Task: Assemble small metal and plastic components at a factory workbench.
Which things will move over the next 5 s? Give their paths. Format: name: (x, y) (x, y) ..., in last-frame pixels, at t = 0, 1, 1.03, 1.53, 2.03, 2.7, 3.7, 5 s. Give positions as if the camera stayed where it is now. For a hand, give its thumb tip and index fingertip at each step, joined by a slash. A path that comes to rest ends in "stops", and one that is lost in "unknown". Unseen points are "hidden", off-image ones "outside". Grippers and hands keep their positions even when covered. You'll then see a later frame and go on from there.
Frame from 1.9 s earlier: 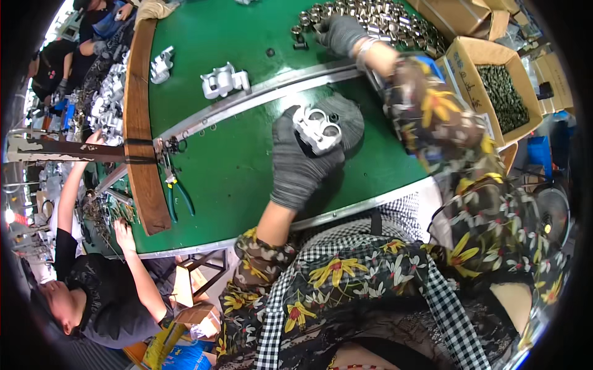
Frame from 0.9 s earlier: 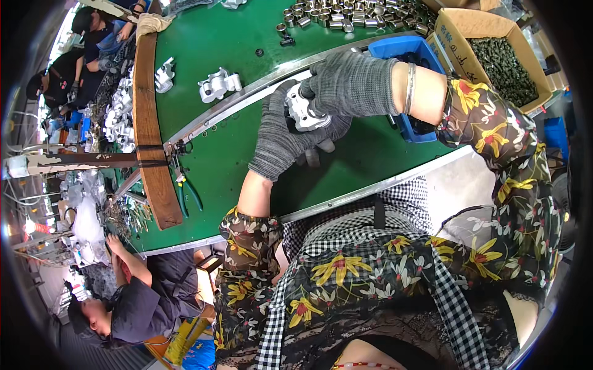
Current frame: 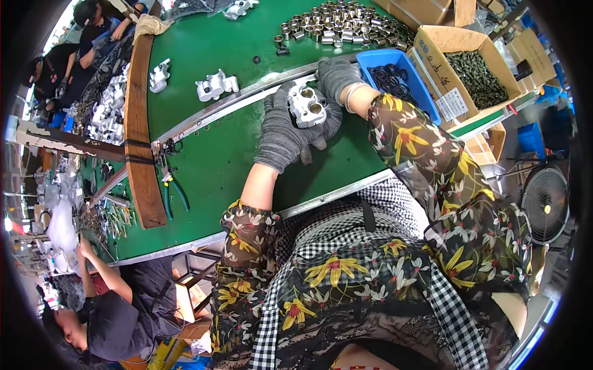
silver brake caliper body: (307, 105) (308, 126) (305, 126) (307, 116) (307, 112) (309, 118) (287, 135) (258, 115)
steel punch rod: hidden hidden hidden (316, 86) (320, 87) hidden (368, 95) (368, 95)
left hand: (318, 125)/(288, 86) (330, 149)/(306, 114) (328, 144)/(302, 109) (320, 135)/(298, 99) (324, 132)/(302, 96) (314, 139)/(311, 102) (300, 149)/(279, 125) (259, 112)/(255, 100)
right hand: (323, 76)/(324, 69) (282, 84)/(275, 88) (287, 83)/(279, 86) (280, 37)/(282, 58) (276, 45)/(273, 51) (302, 77)/(306, 77) (463, 104)/(459, 99) (298, 103)/(279, 87)

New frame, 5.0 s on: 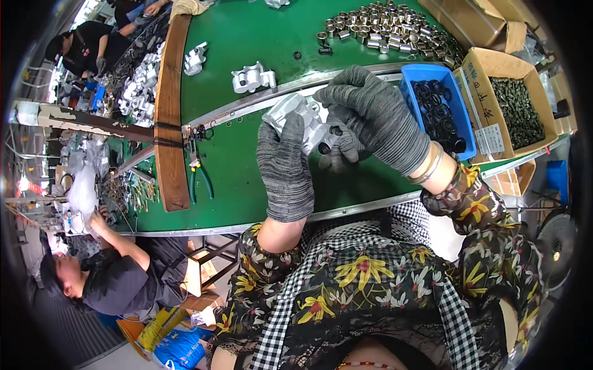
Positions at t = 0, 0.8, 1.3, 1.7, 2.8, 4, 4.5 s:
silver brake caliper body: hidden hidden hidden hidden hidden (329, 95) (361, 174)
left hand: (299, 119)/(294, 103) (311, 123)/(287, 114) (306, 123)/(279, 115) (313, 126)/(285, 111) (130, 75)/(134, 81) (336, 135)/(346, 105) (349, 147)/(372, 155)
right hand: (338, 112)/(321, 94) (328, 113)/(328, 95) (322, 97)/(333, 82) (307, 112)/(335, 91) (378, 133)/(381, 148) (357, 140)/(360, 104) (368, 143)/(357, 127)

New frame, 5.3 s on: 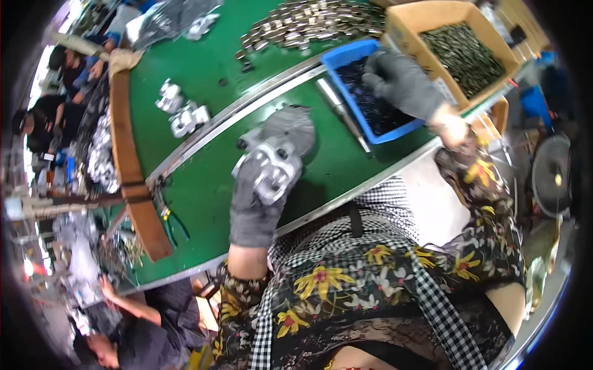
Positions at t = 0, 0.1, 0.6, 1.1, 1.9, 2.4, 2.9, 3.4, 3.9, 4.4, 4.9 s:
silver brake caliper body: (271, 168) (272, 159) (263, 129) (263, 130) (254, 129) (261, 129) (266, 125) (280, 148) (281, 148) (266, 150) (254, 150)
left hand: (256, 157)/(273, 132) (270, 146)/(269, 135) (263, 138)/(270, 136) (264, 128)/(270, 132) (256, 121)/(247, 110) (264, 125)/(248, 118) (257, 130)/(244, 120) (302, 159)/(256, 132) (305, 165)/(273, 131) (282, 156)/(252, 138) (254, 153)/(251, 141)
right hand: (370, 78)/(370, 77) (343, 102)/(344, 97) (277, 148)/(272, 132) (278, 139)/(264, 123) (262, 135)/(270, 119) (267, 138)/(276, 117) (275, 127)/(279, 113) (286, 144)/(284, 127) (321, 102)/(311, 91) (359, 79)/(353, 73) (290, 141)/(278, 133)

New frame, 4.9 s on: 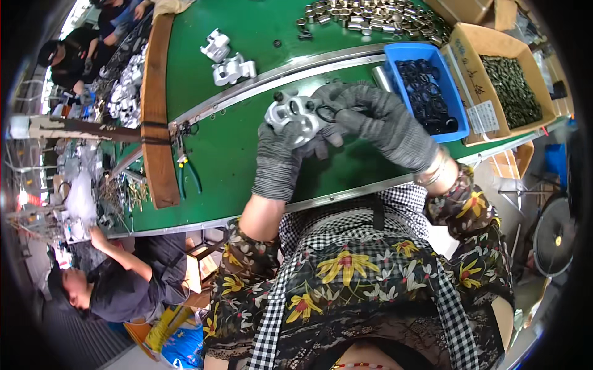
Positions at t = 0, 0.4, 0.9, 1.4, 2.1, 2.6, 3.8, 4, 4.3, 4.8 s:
silver brake caliper body: (294, 118) (290, 106) (291, 102) (295, 98) (290, 96) (297, 96) (318, 109) (326, 104) (333, 109) (339, 111)
black rubber seal ring: (326, 114) (293, 106) (293, 102) (303, 99) (292, 94) (302, 96) hidden hidden hidden hidden
left hand: (294, 121)/(292, 110) (304, 118)/(295, 98) (312, 113)/(297, 94) (311, 111)/(276, 95) (312, 100)/(303, 83) (306, 107)/(292, 94) (349, 135)/(307, 91) (355, 122)/(315, 95) (359, 129)/(320, 93) (366, 130)/(325, 94)
right hand: (343, 116)/(331, 105) (321, 131)/(322, 118) (320, 133)/(323, 115) (312, 115)/(329, 106) (323, 124)/(327, 101) (321, 116)/(333, 103) (344, 110)/(336, 102) (366, 23)/(364, 18) (371, 26)/(364, 16) (370, 31)/(360, 25)

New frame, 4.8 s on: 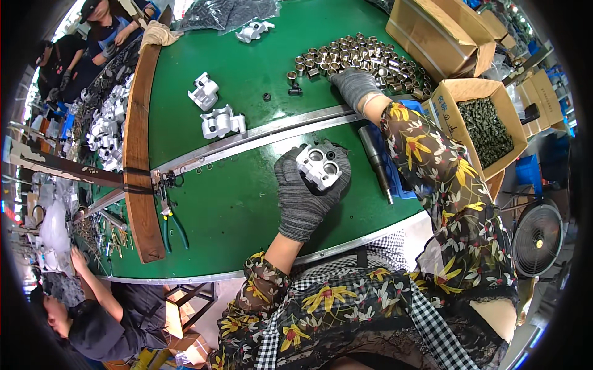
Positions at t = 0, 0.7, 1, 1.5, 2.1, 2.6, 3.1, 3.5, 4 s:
silver brake caliper body: (318, 166) (294, 158) (294, 156) (295, 155) (301, 151) (296, 153) (304, 157) (302, 162) (307, 159)
steel punch rod: (375, 161) (375, 161) (375, 161) (375, 161) (353, 139) (340, 127) (351, 147) (325, 133) (358, 143)
shiny metal piston cup: hidden hidden hidden hidden (308, 153) (303, 153) (312, 158) (314, 160) (317, 162)
left hand: (341, 182)/(306, 150) (314, 183)/(282, 140) (316, 178)/(287, 135) (314, 176)/(284, 135) (316, 175)/(289, 136) (314, 175)/(284, 136) (323, 177)/(295, 138) (324, 185)/(296, 148) (323, 177)/(299, 148)
right hand: (345, 85)/(336, 79) (314, 167)/(300, 156) (315, 160)/(302, 154) (322, 151)/(311, 151) (335, 122)/(331, 114) (333, 130)/(337, 120) (343, 57)/(324, 65) (278, 106)/(273, 103) (278, 96)/(277, 112)

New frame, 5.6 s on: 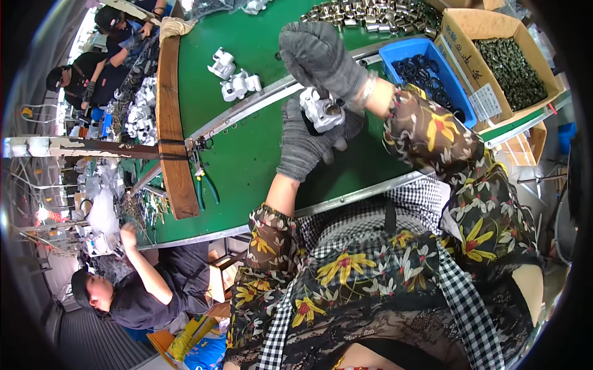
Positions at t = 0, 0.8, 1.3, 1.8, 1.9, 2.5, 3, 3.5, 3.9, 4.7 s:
silver brake caliper body: (322, 109) (319, 112) (320, 118) (319, 115) (316, 114) (317, 115) (318, 108) (316, 110) (315, 107) (305, 123)
steel punch rod: (322, 91) hidden hidden hidden hidden hidden (336, 83) (371, 74) (365, 70) hidden
left hand: (343, 124)/(316, 98) (339, 128)/(312, 99) (342, 128)/(317, 102) (341, 131)/(311, 98) (336, 129)/(306, 100) (340, 130)/(308, 99) (337, 130)/(306, 100) (339, 133)/(301, 94) (333, 123)/(294, 95) (304, 133)/(282, 115)
right hand: (278, 42)/(288, 57) (288, 61)/(290, 80) (288, 63)/(290, 70) (279, 78)/(267, 64) (283, 77)/(274, 59) (293, 63)/(291, 70) (328, 25)/(313, 57) (393, 2)/(362, 19) (364, 86)/(363, 66) (319, 78)/(310, 62)

